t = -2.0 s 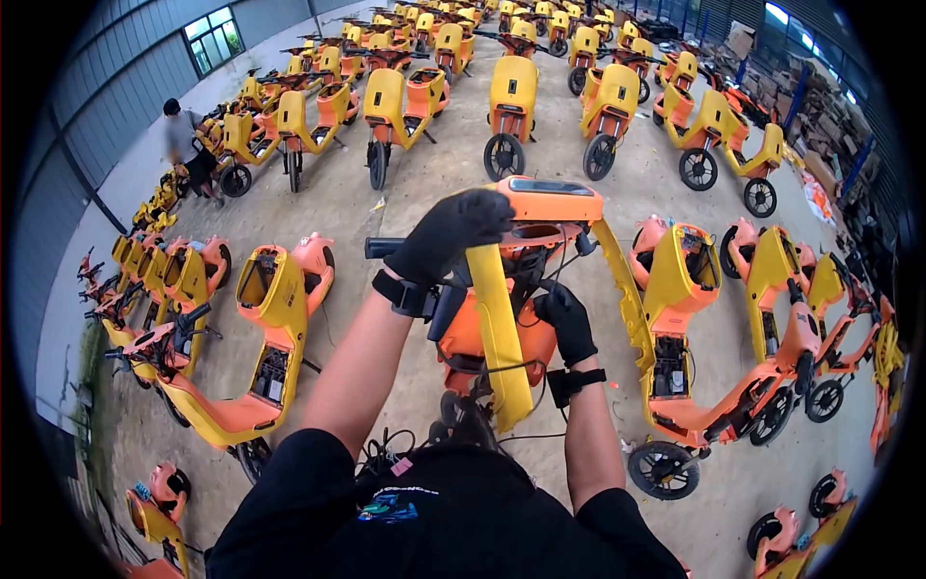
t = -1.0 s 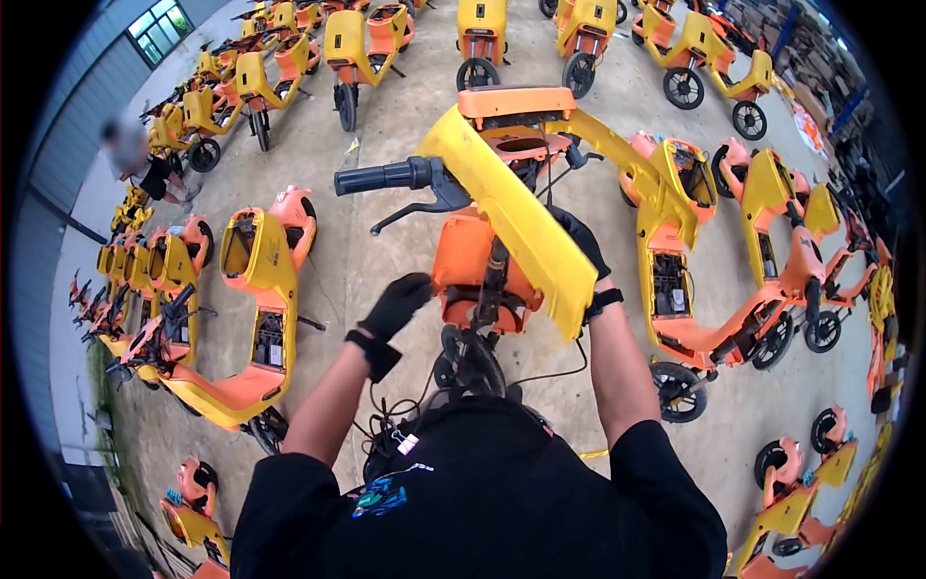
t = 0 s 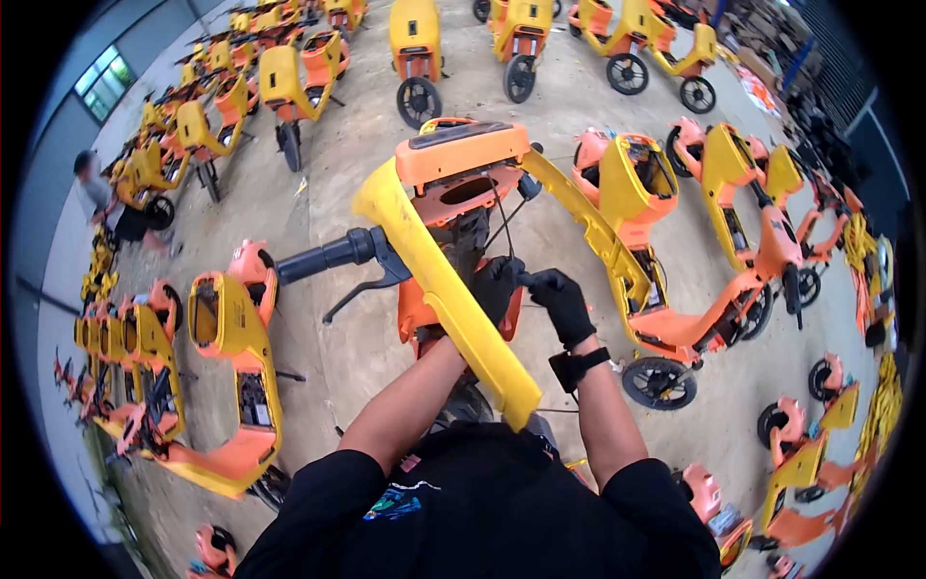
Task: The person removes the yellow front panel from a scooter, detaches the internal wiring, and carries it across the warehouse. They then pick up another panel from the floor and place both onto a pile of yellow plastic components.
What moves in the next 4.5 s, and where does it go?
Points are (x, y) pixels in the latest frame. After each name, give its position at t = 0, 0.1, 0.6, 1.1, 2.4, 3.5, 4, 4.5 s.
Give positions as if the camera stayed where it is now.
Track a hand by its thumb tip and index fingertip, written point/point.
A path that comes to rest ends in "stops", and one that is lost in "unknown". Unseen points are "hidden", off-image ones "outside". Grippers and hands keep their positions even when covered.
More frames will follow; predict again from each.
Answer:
left hand: (515, 263)/(524, 267) (513, 266)/(523, 267) (499, 280)/(505, 278) (501, 279)/(504, 275) (495, 292)/(494, 287) (498, 290)/(495, 285) (489, 292)/(492, 287) (460, 307)/(467, 296)
right hand: (534, 277)/(528, 274) (541, 251)/(532, 250) (502, 250)/(498, 260) (495, 249)/(504, 268) (493, 247)/(497, 267) (497, 249)/(505, 267) (505, 246)/(506, 248) (511, 241)/(514, 255)

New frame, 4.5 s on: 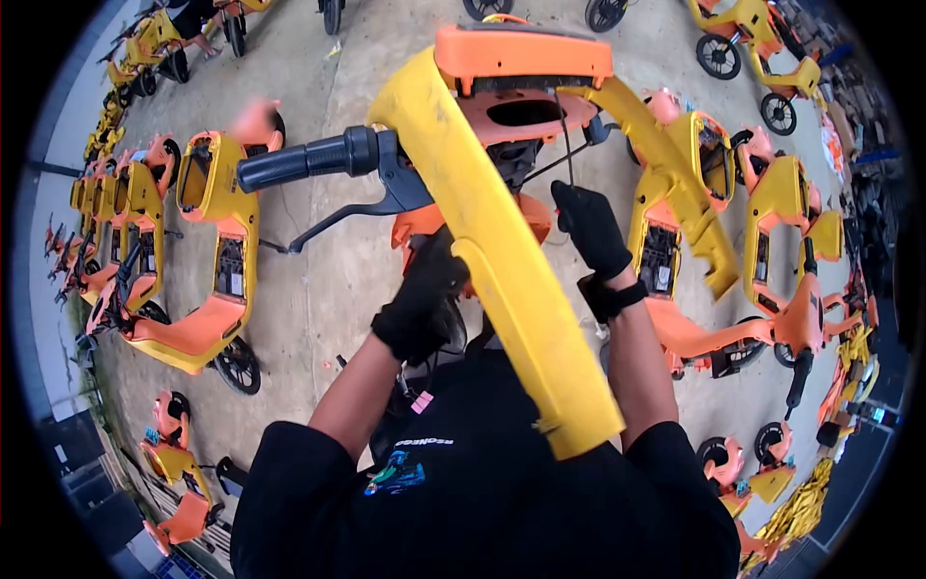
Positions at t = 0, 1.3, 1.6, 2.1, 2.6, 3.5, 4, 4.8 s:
yellow scooter front panel: (485, 123) (796, 320) (625, 486) (481, 512) (446, 521) (470, 519) (488, 488) (488, 508)
left hand: (472, 251)/(483, 235) (584, 398)/(586, 390) (500, 435)/(509, 431) (440, 469)/(444, 466) (448, 499)/(449, 496) (396, 401)/(396, 397) (356, 411)/(351, 410) (337, 372)/(341, 367)
right hand: (558, 190)/(555, 206) (602, 471)/(622, 450) (597, 501)/(599, 482) (462, 506)/(460, 497) (414, 516)/(416, 510) (438, 510)/(443, 506) (452, 479)/(457, 478) (446, 503)/(450, 500)

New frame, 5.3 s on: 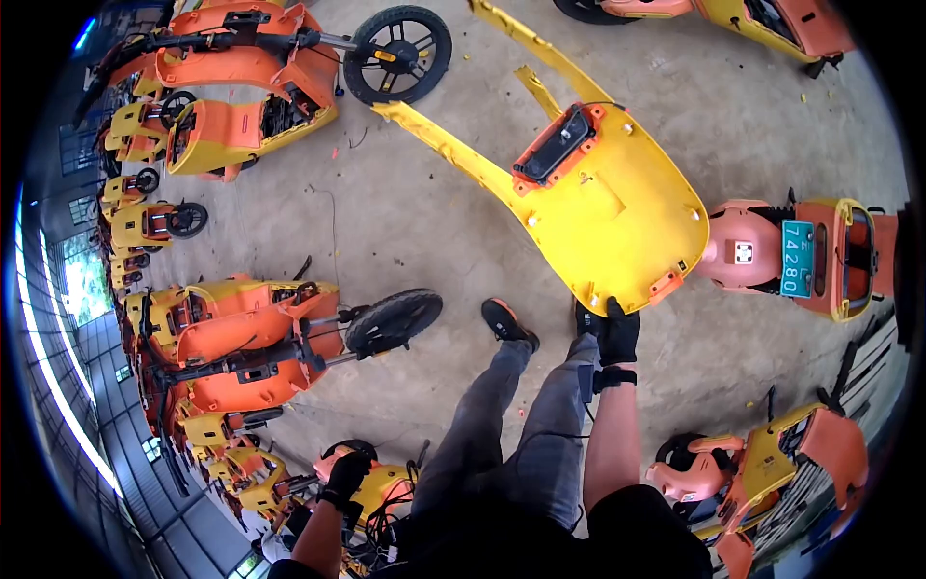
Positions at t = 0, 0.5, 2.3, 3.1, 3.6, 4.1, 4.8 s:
yellow scooter front panel: (611, 210) (581, 220) (588, 235) stops
orange and yellow scooter: (376, 489) (376, 489) (376, 489) (376, 489) (376, 489) (376, 489) outside
left hand: (366, 461)/(368, 459) (367, 469)/(371, 473) (410, 544)/(419, 540) (580, 562)/(585, 559) (652, 536)/(653, 535) (624, 559)/(629, 554) outside
right hand: (612, 296)/(619, 281) (599, 292)/(598, 281) (643, 307)/(650, 297) (428, 495)/(427, 490) outside outside outside

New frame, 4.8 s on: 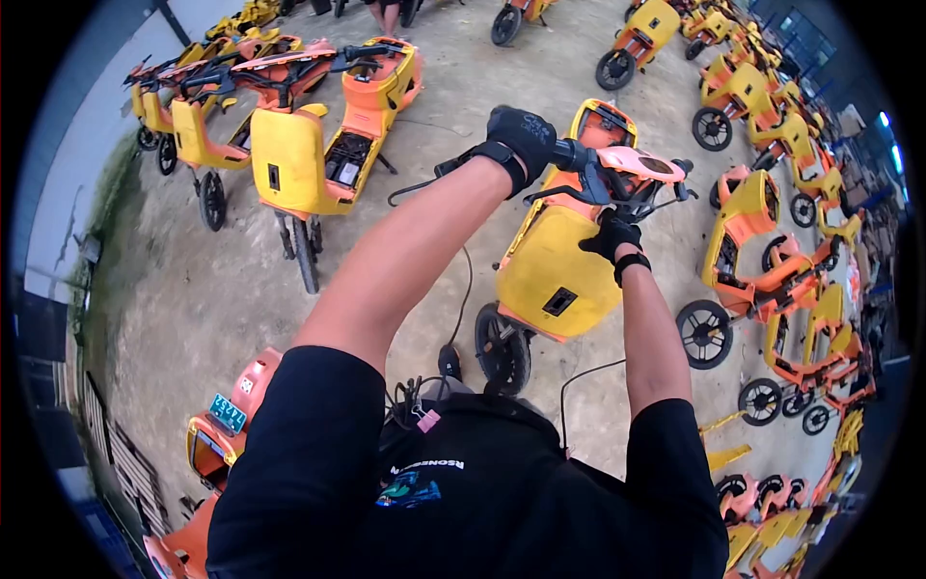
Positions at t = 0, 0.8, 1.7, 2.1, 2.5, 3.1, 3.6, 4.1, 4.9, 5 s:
yellow scooter front panel: (558, 275) (544, 290) (563, 364) (572, 330) (562, 340) (571, 353) (627, 399) (637, 453) (699, 501) (706, 501)
orange and yellow scooter: (579, 217) (564, 240) (565, 260) (567, 254) (568, 259) (556, 257) (544, 254) (542, 248) (553, 243) (553, 243)
left hand: (533, 147)/(536, 141) (530, 137)/(529, 136) (526, 134)/(525, 132) (526, 134)/(524, 132) (527, 124)/(526, 123) (506, 130)/(508, 123) (507, 129)/(502, 125) (513, 125)/(507, 117) (456, 239)/(441, 219) (453, 296)/(436, 282)
right hand: (585, 244)/(606, 216) (577, 269)/(592, 243) (606, 368)/(617, 344) (623, 339)/(635, 314) (617, 342)/(623, 313) (600, 369)/(606, 340) (616, 413)/(616, 394) (648, 480)/(649, 473) (699, 519)/(709, 514) (705, 518)/(715, 513)

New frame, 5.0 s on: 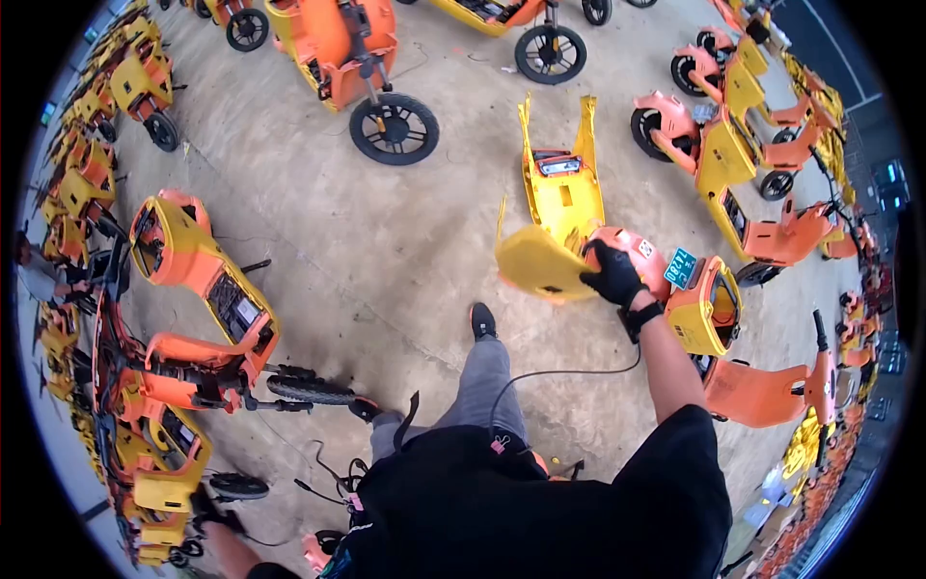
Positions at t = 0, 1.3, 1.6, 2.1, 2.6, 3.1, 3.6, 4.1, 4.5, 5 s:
yellow scooter front panel: (563, 197) (563, 197) (563, 197) (563, 197) (563, 197) (563, 197) (563, 197) (568, 168) (571, 143) (573, 127)
yellow scooter front panel: (547, 265) (580, 187) (579, 191) (579, 196) (589, 195) (584, 185) (573, 156) (586, 144) (586, 125) (587, 100)
left hand: (197, 475)/(193, 477) (287, 512)/(288, 521) (296, 509)/(297, 517) (329, 357)/(323, 357) (541, 200)/(542, 186) (571, 219)/(577, 204) (562, 179)/(564, 172) (584, 158)/(588, 149) (583, 128)/(586, 115) (583, 104)/(585, 100)
right hand: (586, 272)/(591, 248) (581, 218)/(579, 217) (576, 231)/(579, 226) (567, 278)/(564, 295) (584, 236)/(582, 240) (565, 218)/(562, 219) (570, 203)/(570, 210) (575, 179)/(570, 184) (578, 150)/(572, 159) (582, 130)/(577, 134)

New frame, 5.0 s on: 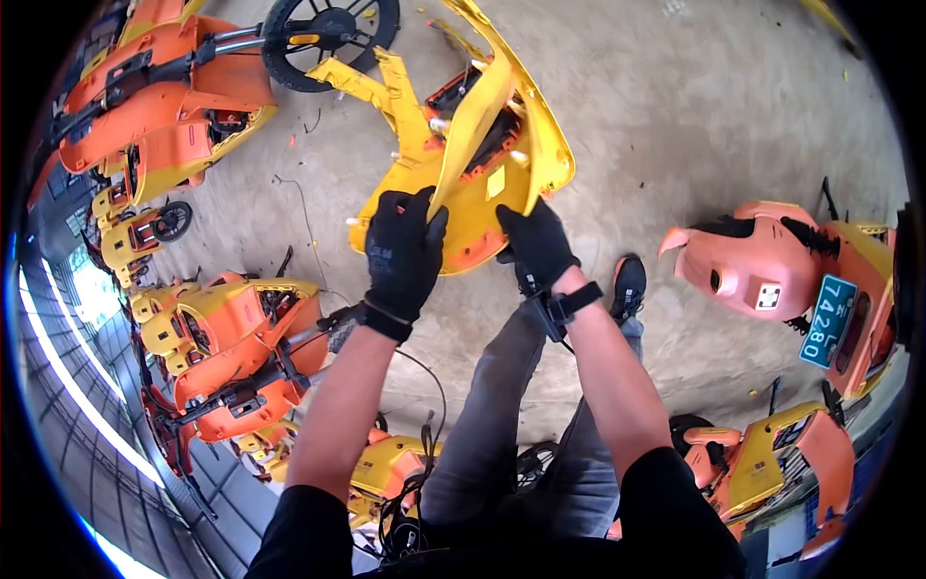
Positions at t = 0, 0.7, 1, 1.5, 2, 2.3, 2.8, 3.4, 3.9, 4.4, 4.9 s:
yellow scooter front panel: (485, 195) (482, 164) (495, 177) (485, 194) hidden hidden hidden hidden hidden hidden hidden
yellow scooter front panel: (427, 174) (417, 154) (427, 157) (378, 179) hidden hidden hidden hidden hidden hidden hidden
yellow scooter front panel: (543, 145) (542, 146) (565, 167) (561, 222) (586, 198) outside hidden hidden hidden hidden hidden
left hand: (436, 210)/(426, 193) (448, 237)/(431, 197) (445, 249)/(431, 202) (415, 234)/(402, 181) unknown
right hand: (503, 209)/(505, 201) (557, 188)/(550, 178) (556, 170)/(561, 165) (567, 210)/(566, 201) (546, 320)/(544, 268) unknown

